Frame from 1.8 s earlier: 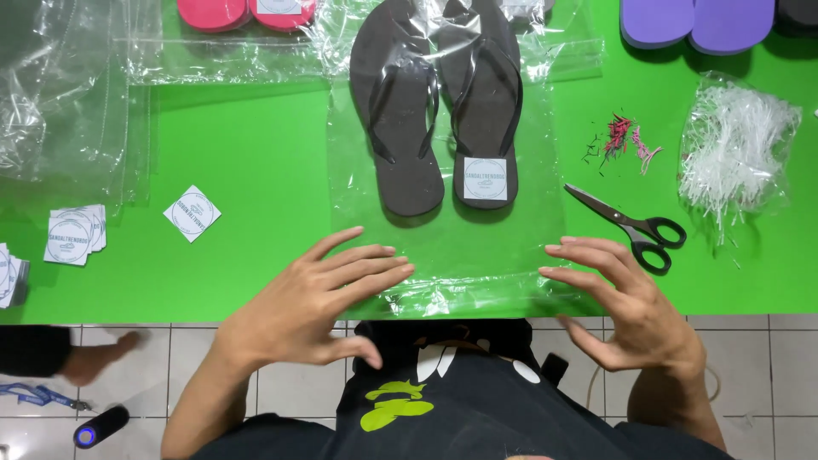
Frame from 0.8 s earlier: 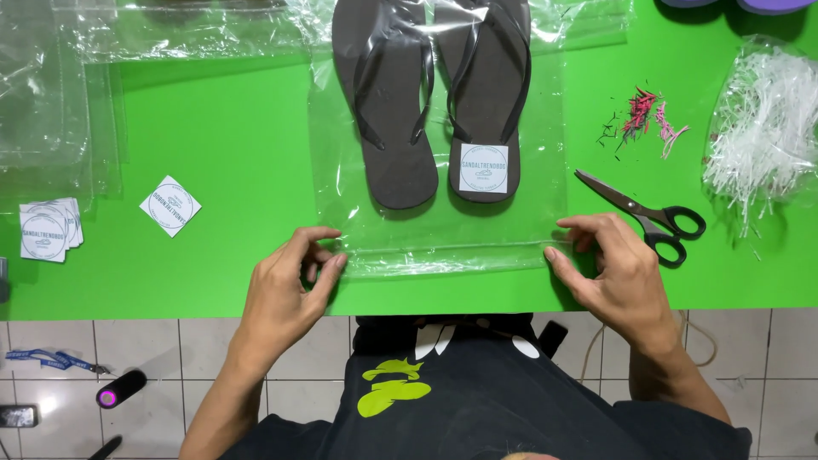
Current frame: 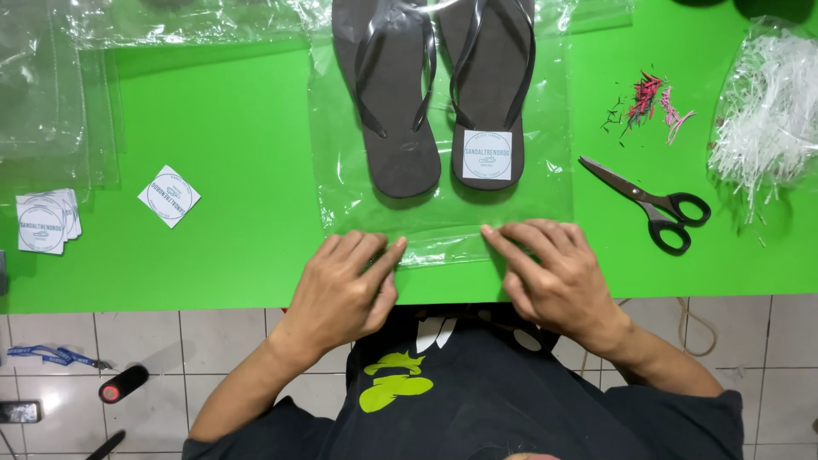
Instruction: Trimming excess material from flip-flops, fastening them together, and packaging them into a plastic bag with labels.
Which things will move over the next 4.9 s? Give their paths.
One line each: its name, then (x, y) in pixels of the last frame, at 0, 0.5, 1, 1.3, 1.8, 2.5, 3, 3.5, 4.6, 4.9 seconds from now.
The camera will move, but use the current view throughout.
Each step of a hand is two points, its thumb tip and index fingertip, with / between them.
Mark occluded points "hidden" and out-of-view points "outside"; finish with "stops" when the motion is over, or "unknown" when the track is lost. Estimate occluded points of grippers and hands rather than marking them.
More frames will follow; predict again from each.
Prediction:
bagged pair of dark flip-flops: (438, 102) (437, 97) (438, 85) (445, 72) outside outside stops
left hand: (387, 273)/(402, 250) (316, 259)/(316, 252) (332, 84)/(327, 51) (331, 81)/(326, 25) outside (418, 56)/outside (434, 104)/(408, 13) (432, 102)/(410, 13) (438, 111)/(428, 25) (376, 184)/(385, 160)
right hand: (513, 261)/(490, 237) (565, 263)/(544, 240) (545, 53)/(551, 43) (567, 49)/(569, 11) outside (583, 11)/outside (482, 206)/(463, 193) stops

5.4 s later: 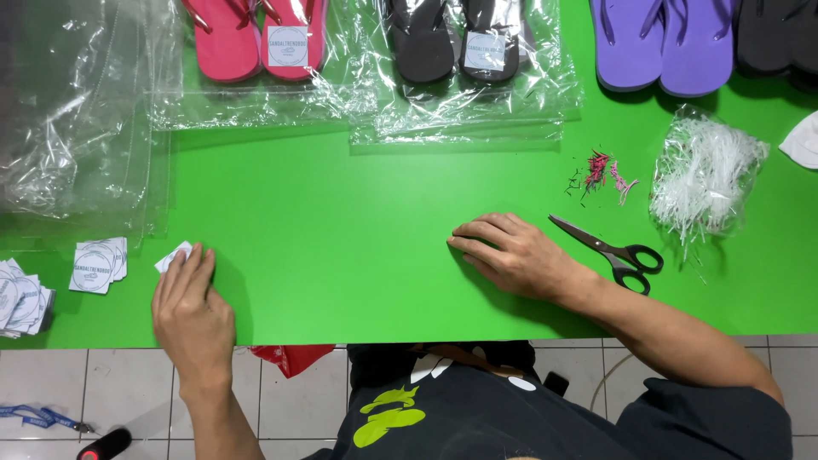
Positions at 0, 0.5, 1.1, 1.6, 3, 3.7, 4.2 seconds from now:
square white paper label: (176, 261) (156, 275) stops
black scissors: (610, 252) (610, 252) (612, 248) (623, 293) (609, 265) stops
plain black flip-flop: hidden hidden hidden hidden hidden (497, 171) (360, 222)
black flip-flop with round sticker: hidden hidden hidden hidden hidden (548, 123) (481, 177)
left hand: (200, 286)/(209, 253) (348, 245)/(353, 210) (449, 290)/(436, 189) (575, 200)/(575, 147) (501, 199)/(506, 190) (487, 206)/(440, 110) (363, 228)/(315, 162)
right hand: (465, 256)/(452, 242) (460, 278)/(448, 236) (593, 263)/(608, 218) (624, 305)/(626, 286) unknown

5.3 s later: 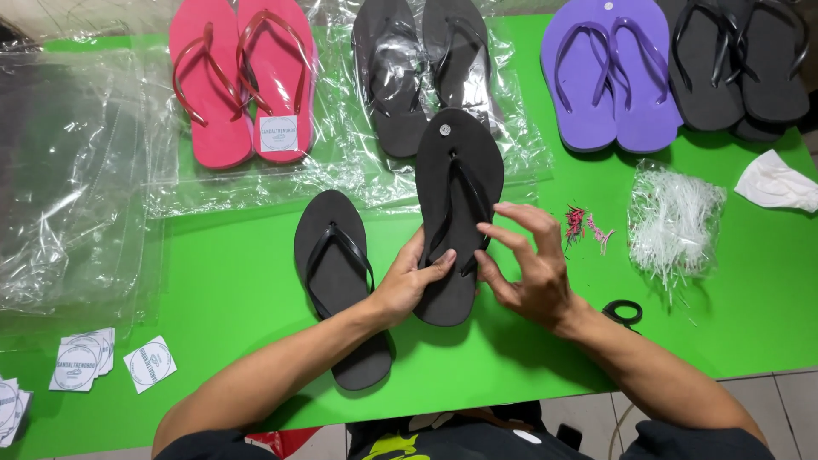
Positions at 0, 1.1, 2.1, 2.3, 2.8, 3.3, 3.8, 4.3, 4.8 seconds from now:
black flip-flop with round sticker: (456, 215) (465, 233) (456, 229) (471, 237) (468, 254) (476, 254) (478, 255) (472, 243) (472, 243)
left hand: (461, 251)/(465, 217) (438, 239)/(473, 264) (440, 241)/(469, 256) (469, 256)/(467, 275) (482, 276)/(473, 292) (484, 278)/(475, 295) (486, 281)/(477, 297) (480, 267)/(472, 286) (480, 281)/(482, 281)
right hand: (480, 248)/(483, 224) (475, 263)/(475, 219) (491, 260)/(486, 211) (472, 298)/(446, 258) (482, 274)/(457, 214) (510, 222)/(496, 186) (527, 233)/(528, 154) (506, 237)/(517, 172) (508, 232)/(497, 199)

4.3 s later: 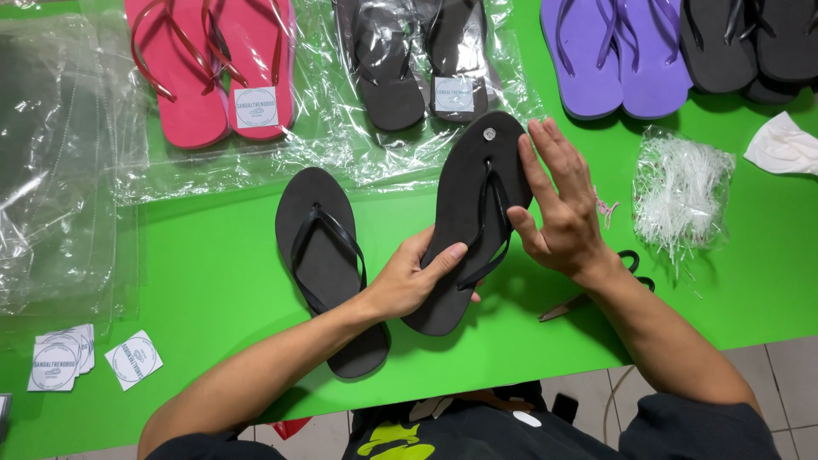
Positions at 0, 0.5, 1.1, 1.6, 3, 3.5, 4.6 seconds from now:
black flip-flop with round sticker: (472, 221) (472, 222) (462, 209) (439, 186) (438, 184) (438, 188) (483, 195)
left hand: (482, 247)/(473, 268) (482, 262)/(484, 262) (468, 235)/(477, 232) (436, 209)/(449, 207) (432, 227)/(441, 195) (395, 200)/(447, 192) (468, 287)/(468, 206)
right hand: (508, 213)/(520, 141) (511, 207)/(498, 172) (517, 231)/(509, 213) (500, 213)/(498, 153) (431, 301)/(437, 229) (433, 309)/(450, 240) (500, 260)/(496, 181)

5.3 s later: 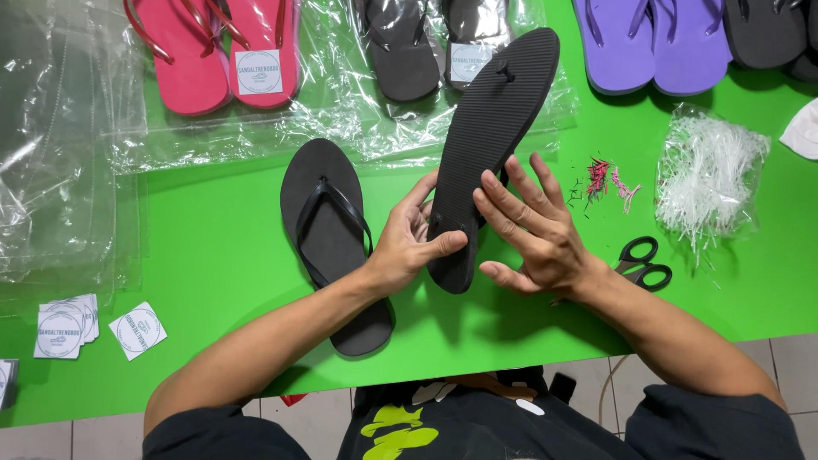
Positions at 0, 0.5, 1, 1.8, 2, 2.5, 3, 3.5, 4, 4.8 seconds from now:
black flip-flop with round sticker: (483, 156) (457, 145) (444, 132) (474, 168) (476, 167) (512, 183) (527, 197) (530, 189) (484, 160) (520, 197)
left hand: (468, 234)/(458, 163) (434, 194)/(428, 159) (391, 170)/(466, 169) (436, 207)/(493, 228) (440, 220)/(478, 232) (475, 292)/(501, 204) (466, 295)/(503, 217) (465, 290)/(504, 209) (464, 257)/(485, 216) (465, 278)/(495, 252)
right hand: (478, 268)/(470, 197) (455, 281)/(454, 255) (472, 255)/(471, 250) (444, 293)/(451, 270) (451, 288)/(435, 279) (525, 232)/(494, 204) (617, 156)/(582, 102) (598, 152)/(575, 94) (493, 241)/(496, 194) (549, 197)/(582, 126)

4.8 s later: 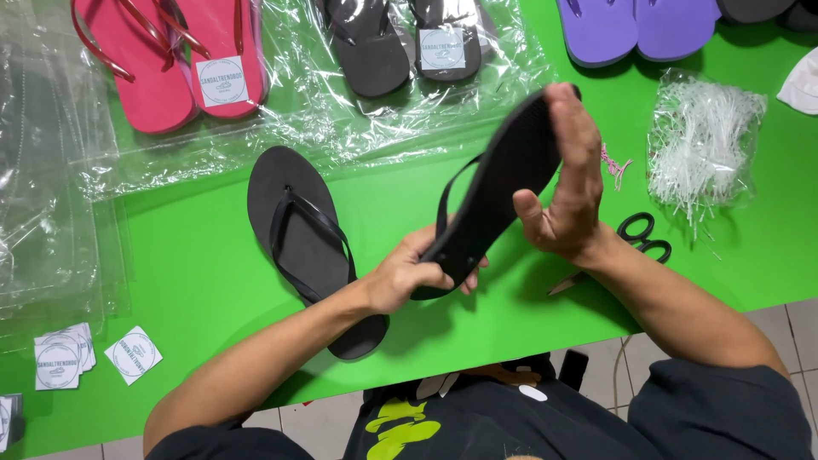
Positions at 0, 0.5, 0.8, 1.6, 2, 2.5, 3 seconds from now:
black flip-flop with round sticker: (496, 189) (463, 178) (429, 153) (403, 159) (433, 170) (413, 157) (469, 190)
left hand: (447, 277)/(477, 246) (413, 233)/(471, 223) (388, 192)/(438, 186) (392, 196)/(415, 167) (398, 209)/(438, 163) (393, 211)/(416, 157) (439, 253)/(469, 195)
right hand: (524, 188)/(552, 109) (474, 224)/(488, 132) (422, 307)/(409, 232) (441, 300)/(412, 301) (442, 260)/(421, 217) (434, 331)/(399, 326) (481, 257)/(463, 200)

